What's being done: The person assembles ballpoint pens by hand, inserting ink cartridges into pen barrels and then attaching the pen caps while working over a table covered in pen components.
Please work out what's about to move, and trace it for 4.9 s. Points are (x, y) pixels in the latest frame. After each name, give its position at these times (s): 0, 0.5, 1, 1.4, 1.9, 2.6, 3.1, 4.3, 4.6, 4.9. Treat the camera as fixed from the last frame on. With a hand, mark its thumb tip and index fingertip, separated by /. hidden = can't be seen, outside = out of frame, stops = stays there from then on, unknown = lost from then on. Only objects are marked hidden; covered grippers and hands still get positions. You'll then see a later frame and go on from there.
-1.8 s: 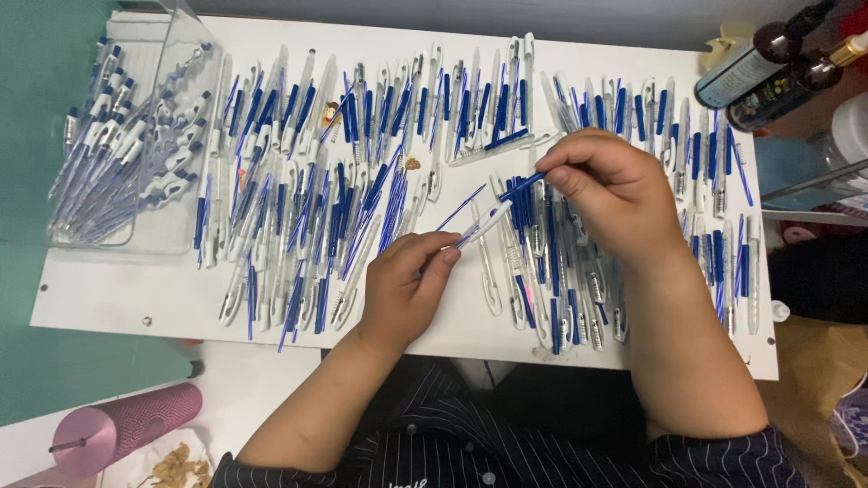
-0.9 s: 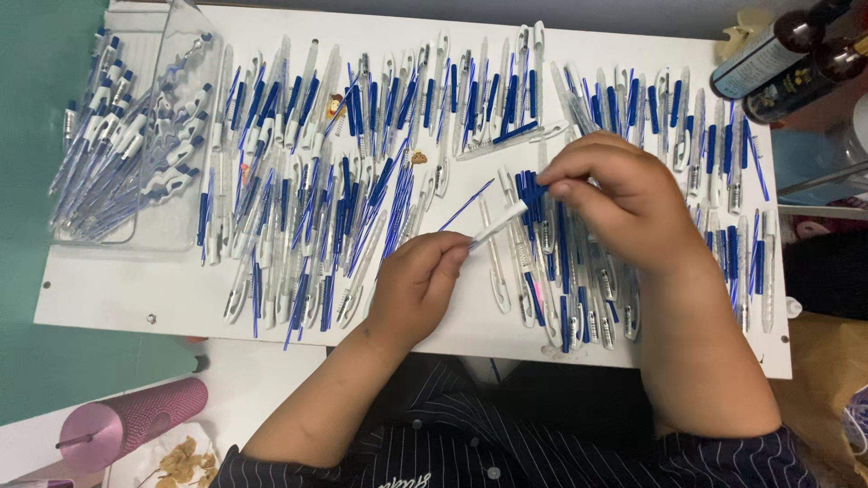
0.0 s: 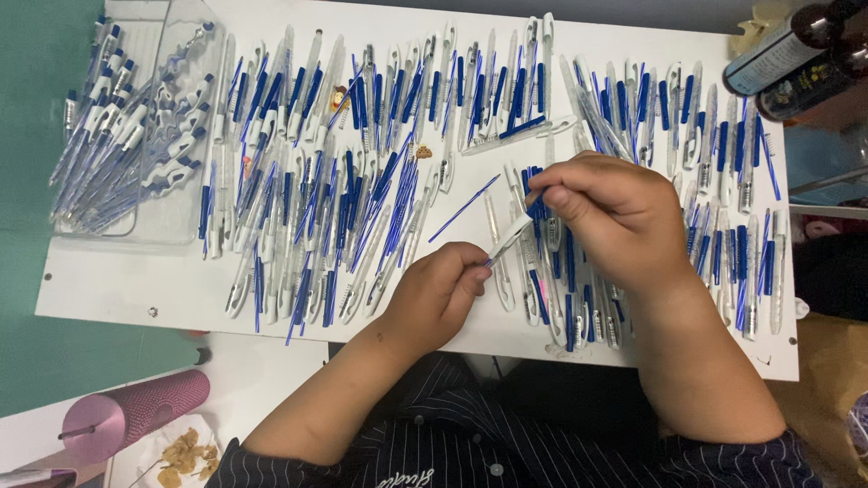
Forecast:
clear pen barrel with white clip: (494, 253) (489, 246) (485, 247) (478, 261) (470, 259) (470, 264) (470, 263) (37, 112) hidden hidden
dark blue pen end plug: (533, 202) (516, 196) (518, 192) (511, 196) (502, 211) (502, 219) (502, 219) (22, 52) hidden hidden
left hand: (480, 274)/(483, 265) (477, 260)/(481, 264) (475, 255)/(488, 244) (473, 259)/(495, 256) (464, 247)/(492, 254) (467, 253)/(495, 262) (467, 253)/(491, 260) (42, 116)/outside (278, 180)/(254, 141) (471, 282)/(510, 244)
right hand: (545, 191)/(533, 181) (525, 189)/(503, 184) (531, 189)/(514, 181) (518, 184)/(506, 179) (510, 208)/(503, 195) (504, 210)/(497, 204) (503, 205)/(496, 211) (794, 155)/(798, 117) (716, 219)/(719, 197) (690, 265)/(691, 246)

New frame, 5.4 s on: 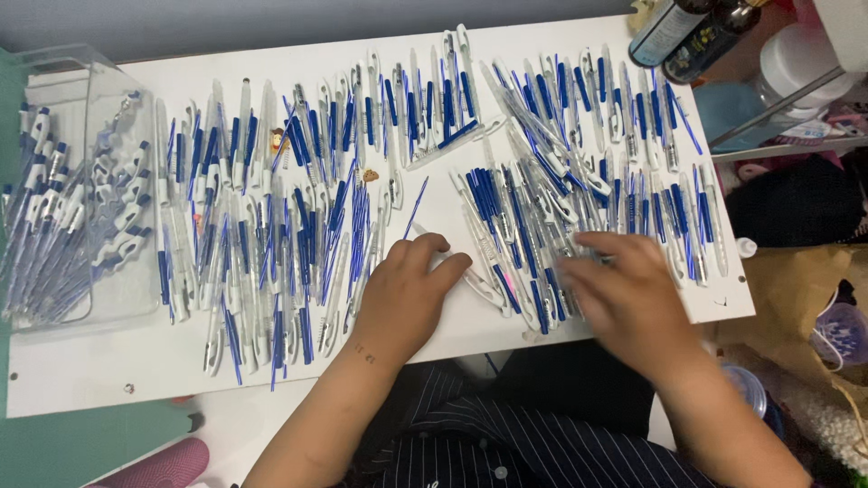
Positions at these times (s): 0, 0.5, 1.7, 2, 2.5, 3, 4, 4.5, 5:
clear pen barrel with white clip: (461, 268) (439, 268) (437, 255) (434, 254) (394, 243) (374, 246) (399, 251) (403, 246) (405, 246)
thin blue ink cartridge: (416, 207) (416, 207) (416, 207) (416, 207) (416, 207) (428, 194) (467, 147) hidden hidden
left hand: (439, 280)/(461, 261) (437, 269)/(452, 259) (442, 266)/(450, 250) (440, 264)/(449, 251) (406, 250)/(421, 241) (390, 252)/(404, 244) (412, 258)/(423, 248) stops
right hand: (571, 280)/(560, 261) (494, 256)/(481, 237) (488, 213)/(486, 205) (481, 206)/(479, 200) (450, 206)/(434, 184) (429, 234)/(427, 238) (464, 147)/(465, 145) (484, 235)/(458, 217) (513, 273)/(493, 271)

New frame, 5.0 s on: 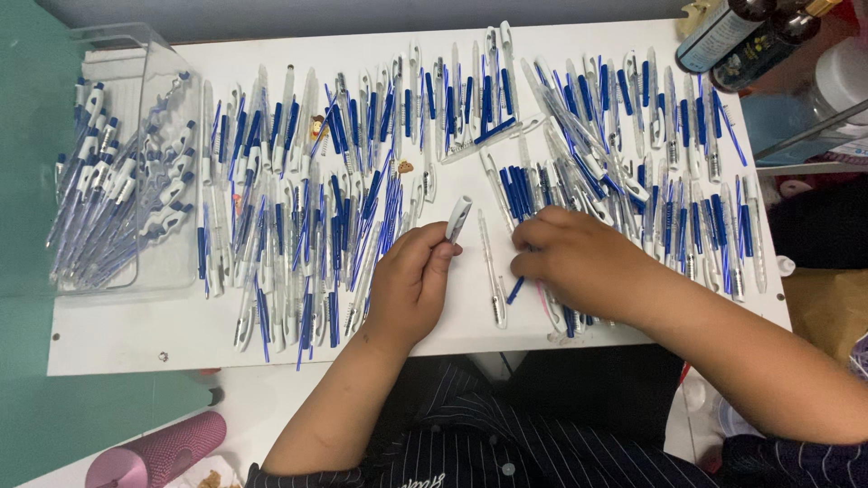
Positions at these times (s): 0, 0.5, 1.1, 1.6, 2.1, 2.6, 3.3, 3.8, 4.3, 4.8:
clear pen barrel with white clip: (452, 235) (473, 247) (470, 249) (475, 252) (480, 261) (486, 262) (470, 252) (472, 259) (469, 261) (475, 282)
dark blue pen end plug: (518, 285) (563, 155) (523, 193) (547, 214) (560, 228) (532, 220) (497, 209) (498, 212) (496, 212) (492, 234)
left hand: (445, 244)/(456, 236) (467, 262)/(475, 240) (464, 263)/(475, 241) (466, 265)/(479, 248) (473, 271)/(486, 253) (475, 273)/(483, 259) (465, 268)/(474, 273) (468, 271)/(477, 284) (465, 273)/(477, 278) (477, 284)/(494, 286)
right hand: (544, 273)/(524, 270) (569, 175)/(547, 153) (540, 198)/(525, 185) (556, 215)/(544, 206) (549, 239)/(547, 235) (501, 250)/(469, 207) (499, 197)/(495, 203) (504, 214)/(485, 206) (503, 211)/(487, 202) (499, 232)/(485, 219)

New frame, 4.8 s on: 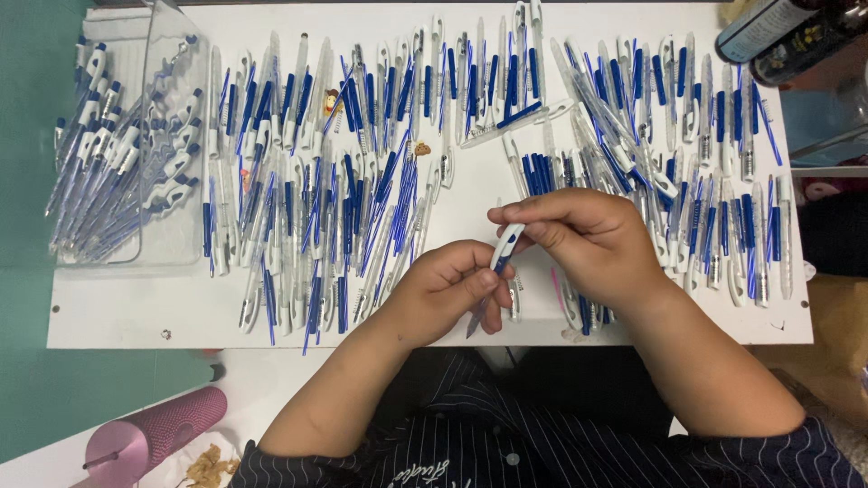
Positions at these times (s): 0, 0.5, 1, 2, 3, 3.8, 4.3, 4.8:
clear pen barrel with white clip: (494, 272) (450, 263) outside hidden hidden hidden hidden hidden
dark blue pen end plug: (518, 224) (475, 214) outside hidden hidden hidden hidden hidden
clear pen barrel with white and silver clip: (514, 291) (514, 291) (514, 291) (511, 267) (491, 268) (471, 275) (455, 309) (453, 295)
left hand: (496, 274)/(512, 277) (453, 274)/(460, 256) outside (492, 280)/(512, 267) (485, 269)/(492, 245) (483, 275)/(494, 251) (490, 308)/(503, 286) (493, 298)/(503, 278)
right hand: (524, 221)/(509, 207) (721, 222)/(744, 152) (795, 260)/(854, 219) (761, 244)/(758, 228) (561, 261)/(543, 253) (523, 272)/(512, 246) (436, 203)/(414, 197) (426, 182)/(398, 193)

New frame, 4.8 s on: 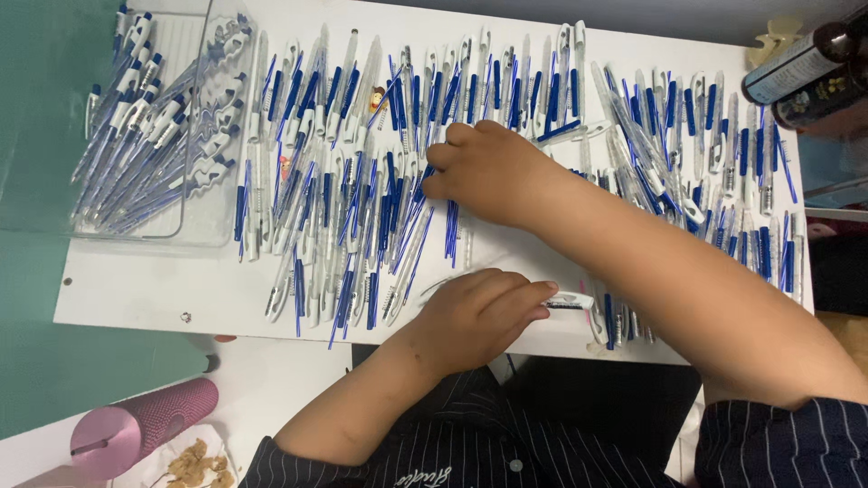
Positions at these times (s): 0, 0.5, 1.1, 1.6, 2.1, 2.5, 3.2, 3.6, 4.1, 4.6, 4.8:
clear pen barrel with white and silver clip: (537, 298) (500, 266) (497, 266) (501, 272) (495, 271) (485, 263) (477, 254) (479, 258) (491, 233) (503, 170) (506, 178)
thin blue ink cartridge: hidden (670, 116) (664, 215) (640, 227) (626, 228) hidden hidden hidden hidden hidden hidden
left hand: (542, 307)/(557, 288) (513, 279)/(519, 244) (516, 279)/(525, 249) (522, 284)/(532, 255) (517, 282)/(528, 254) (512, 271)/(522, 246) (513, 263)/(521, 239) (520, 262)/(527, 238) (549, 227)/(556, 201) (559, 154)/(560, 125) (560, 167)/(563, 139)
right hand: (471, 188)/(441, 196) (616, 143)/(627, 134) (642, 230)/(654, 211) (615, 240)/(629, 225) (595, 241)/(599, 232) (595, 196)/(587, 168) (566, 196)/(568, 176) (569, 209)/(579, 202) (558, 203)/(571, 194) (560, 191)/(567, 180) (556, 194)/(565, 181)

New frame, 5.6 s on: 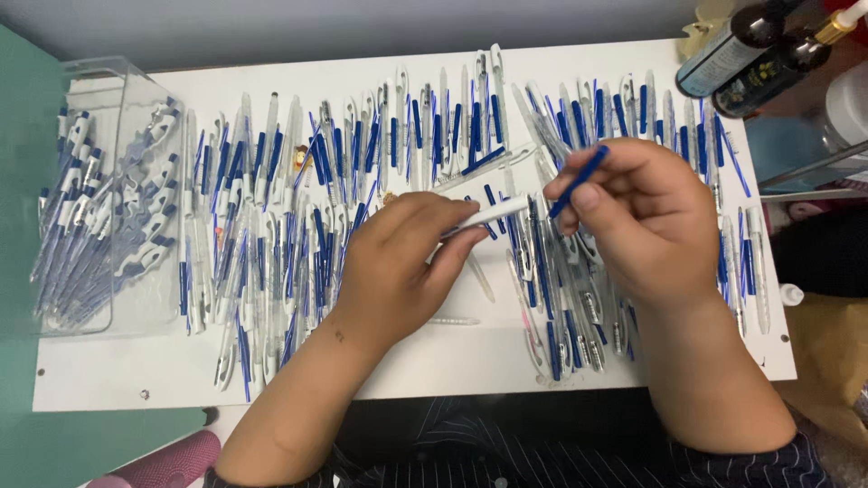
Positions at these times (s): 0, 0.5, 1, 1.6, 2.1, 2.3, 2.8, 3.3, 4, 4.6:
clear pen barrel with white and silver clip: (461, 224) (483, 262) (474, 271) (474, 285) (264, 262) outside hidden hidden hidden hidden
dark blue pen end plug: (579, 182) (606, 226) (571, 233) (525, 248) (149, 189) (2, 166) hidden hidden hidden hidden
clear pen barrel: (445, 320) (445, 320) (445, 320) (445, 320) (445, 320) (445, 320) (426, 321) (350, 315) (356, 290) (421, 315)
left hand: (482, 234)/(473, 209) (501, 270)/(494, 244) (473, 282)/(484, 255) (481, 297)/(482, 275) (257, 286)/(257, 259) (20, 260)/outside (412, 335)/(421, 299) (340, 328)/(352, 301) (358, 333)/(339, 277) (416, 350)/(424, 308)
right hand: (579, 190)/(574, 161) (598, 236)/(614, 216) (579, 238)/(551, 223) (523, 259)/(501, 221) (688, 199)/(666, 144) (698, 195)/(688, 152) (572, 258)/(561, 228) (498, 264)/(484, 232) (394, 286)/(394, 278) (430, 289)/(422, 277)

